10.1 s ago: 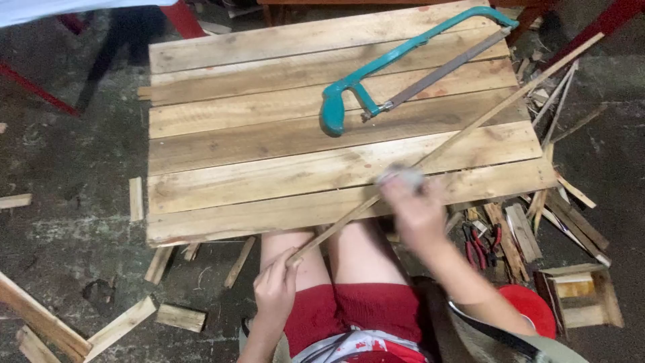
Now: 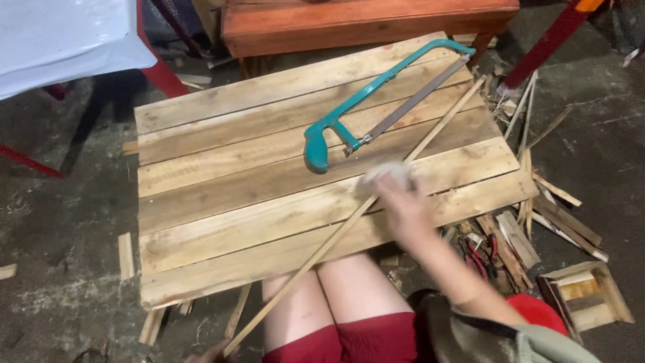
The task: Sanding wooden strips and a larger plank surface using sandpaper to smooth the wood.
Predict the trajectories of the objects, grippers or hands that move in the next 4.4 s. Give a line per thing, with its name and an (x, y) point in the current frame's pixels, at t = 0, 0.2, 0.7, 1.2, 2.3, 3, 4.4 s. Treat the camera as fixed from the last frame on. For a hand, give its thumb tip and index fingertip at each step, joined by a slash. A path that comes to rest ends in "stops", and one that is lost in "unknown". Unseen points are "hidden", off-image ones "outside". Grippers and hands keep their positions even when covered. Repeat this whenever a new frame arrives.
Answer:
long thin wooden slat: hidden (375, 187) (390, 168) (389, 165) (385, 168) (384, 172) (379, 176)
folded piece of sandpaper: (386, 176) (340, 218) (330, 233) (378, 192) (367, 199) (338, 206) (314, 254)
right hand: (381, 195)/(373, 181) (335, 237)/(324, 231) (323, 265)/(313, 258) (364, 210)/(355, 202) (351, 218)/(344, 211) (324, 222)/(340, 203) (311, 276)/(296, 268)

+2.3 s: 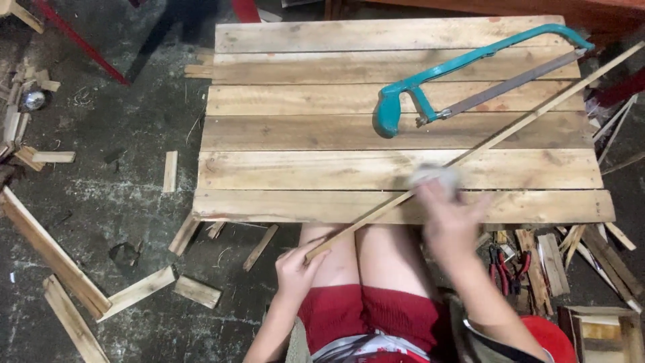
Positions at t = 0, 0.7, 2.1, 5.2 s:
long thin wooden slat: (478, 149) (471, 154) (460, 158) hidden
folded piece of sandpaper: (434, 178) (402, 178) (364, 218) (321, 131)
teal hacksaw: (472, 57) (472, 57) (472, 57) (509, 64)
right hand: (426, 191)/(420, 182) (400, 186)/(415, 173) (368, 236)/(358, 223) (452, 123)/(469, 105)

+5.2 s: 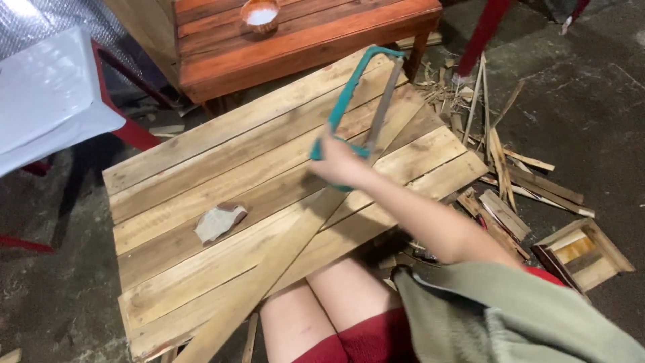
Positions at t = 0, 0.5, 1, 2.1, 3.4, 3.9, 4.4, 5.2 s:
long thin wooden slat: hidden hidden (347, 188) (351, 217) (348, 219) (351, 216) (351, 213) (349, 219)
teal hacksaw: (347, 96) (461, 122) (540, 125) (554, 118) (532, 130) (537, 135) (552, 165) (541, 160)
right hand: (307, 169)/(319, 146) (488, 182)/(490, 162) (551, 193)/(545, 202) (590, 209)/(584, 211) (577, 208)/(576, 227) (577, 219)/(582, 235) (602, 261)/(604, 277) (588, 247)/(589, 262)

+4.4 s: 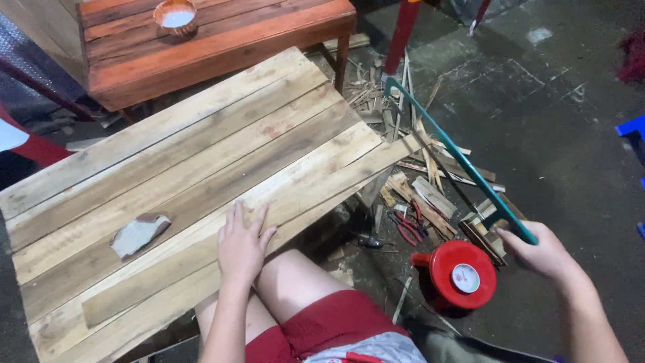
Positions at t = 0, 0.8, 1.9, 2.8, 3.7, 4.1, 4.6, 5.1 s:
teal hacksaw: (451, 150) (442, 146) (436, 132) (430, 115) (434, 124) (415, 97) (441, 128) (444, 137)
right hand: (498, 231)/(501, 245) (486, 220)/(488, 233) (481, 208)/(485, 219) (470, 184)/(475, 194) (477, 196)/(482, 207) (451, 167)/(456, 176) (481, 199)/(487, 208) (483, 214)/(486, 221)

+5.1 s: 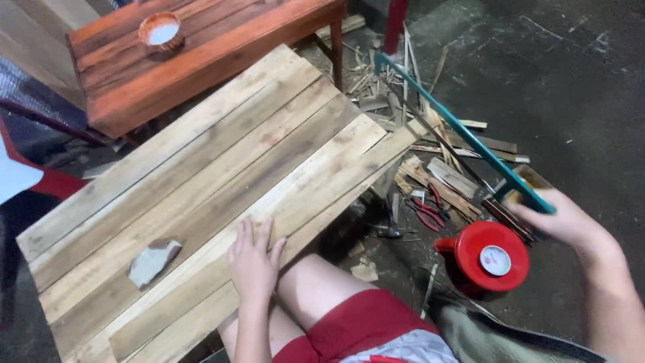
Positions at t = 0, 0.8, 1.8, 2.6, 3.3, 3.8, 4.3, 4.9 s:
long thin wooden slat: (281, 229) (280, 229) (264, 243) (270, 231) (268, 232) (262, 238) stops
teal hacksaw: (456, 125) (461, 128) (454, 122) (385, 75) (421, 93) (412, 106) (412, 109) (455, 126)
left hand: (284, 238)/(266, 217) (287, 239)/(269, 219) (361, 174)/(352, 150) (356, 170)/(353, 151) stops
right hand: (506, 205)/(511, 212) (513, 212)/(514, 219) (510, 199)/(517, 208) (432, 142)/(440, 147) (474, 158)/(479, 167) (469, 172)/(478, 181) (467, 168)/(476, 179) (520, 203)/(527, 217)

